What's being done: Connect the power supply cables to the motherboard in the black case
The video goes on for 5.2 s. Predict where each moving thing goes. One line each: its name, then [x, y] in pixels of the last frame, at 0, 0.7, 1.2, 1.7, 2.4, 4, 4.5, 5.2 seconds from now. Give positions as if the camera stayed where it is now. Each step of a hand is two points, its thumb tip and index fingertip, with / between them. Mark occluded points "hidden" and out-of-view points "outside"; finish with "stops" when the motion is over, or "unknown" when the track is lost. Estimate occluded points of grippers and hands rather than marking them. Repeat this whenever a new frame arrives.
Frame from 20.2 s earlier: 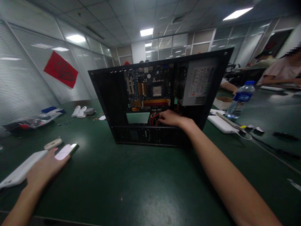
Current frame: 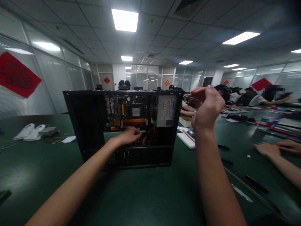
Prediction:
multicolored power cable bundle with black connector: [150, 136] [149, 137] [142, 126] [142, 121] [136, 125] [147, 122] [126, 117] [140, 126]
left hand: [142, 134]/[139, 140] [146, 144]/[144, 144] [139, 126]/[137, 125] [139, 120]/[137, 121] [131, 128]/[137, 124] [145, 129]/[149, 127] [129, 122]/[130, 128] [138, 132]/[146, 127]
right hand: [214, 85]/[192, 96] [152, 108]/[153, 119] [138, 134]/[139, 136] [133, 133]/[136, 133] [134, 119]/[135, 122] [131, 127]/[135, 132] [130, 112]/[131, 116] [158, 116]/[148, 124]

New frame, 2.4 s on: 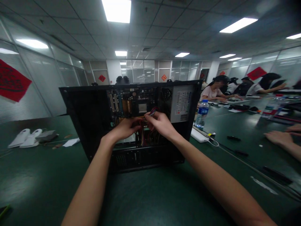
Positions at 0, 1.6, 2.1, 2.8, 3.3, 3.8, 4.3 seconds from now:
multicolored power cable bundle with black connector: [147, 122] [166, 117] [152, 113] [179, 123] [169, 180] [162, 152] [153, 130]
left hand: [140, 126]/[144, 121] [164, 127]/[167, 123] [148, 119]/[148, 127] [165, 131]/[175, 123] [147, 134]/[154, 122] [132, 145]/[134, 133] [144, 151]/[148, 136]
right hand: [144, 115]/[144, 119] [142, 125]/[147, 131] [152, 106]/[149, 111] [194, 108]/[174, 120] [224, 168]/[204, 166] [163, 225]/[152, 192] [135, 140]/[125, 131]

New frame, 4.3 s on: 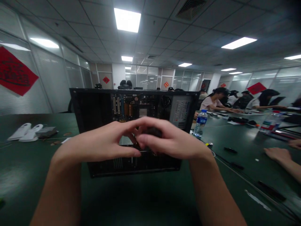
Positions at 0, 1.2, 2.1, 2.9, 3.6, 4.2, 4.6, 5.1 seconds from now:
multicolored power cable bundle with black connector: [151, 134] [157, 132] [158, 136] [159, 135] [156, 137] [153, 140] [157, 143] [157, 142]
left hand: [142, 152]/[147, 139] [153, 129]/[151, 125] [159, 126]/[150, 112] [155, 131]/[155, 135] [150, 134]/[153, 130] [150, 128]/[151, 129] [152, 133]/[152, 136] [155, 137]/[152, 139]
right hand: [136, 141]/[126, 133] [157, 102]/[156, 121] [144, 114]/[141, 117] [147, 115]/[147, 115] [144, 117]/[144, 119] [145, 121]/[150, 128] [147, 119]/[156, 130] [148, 116]/[159, 128]

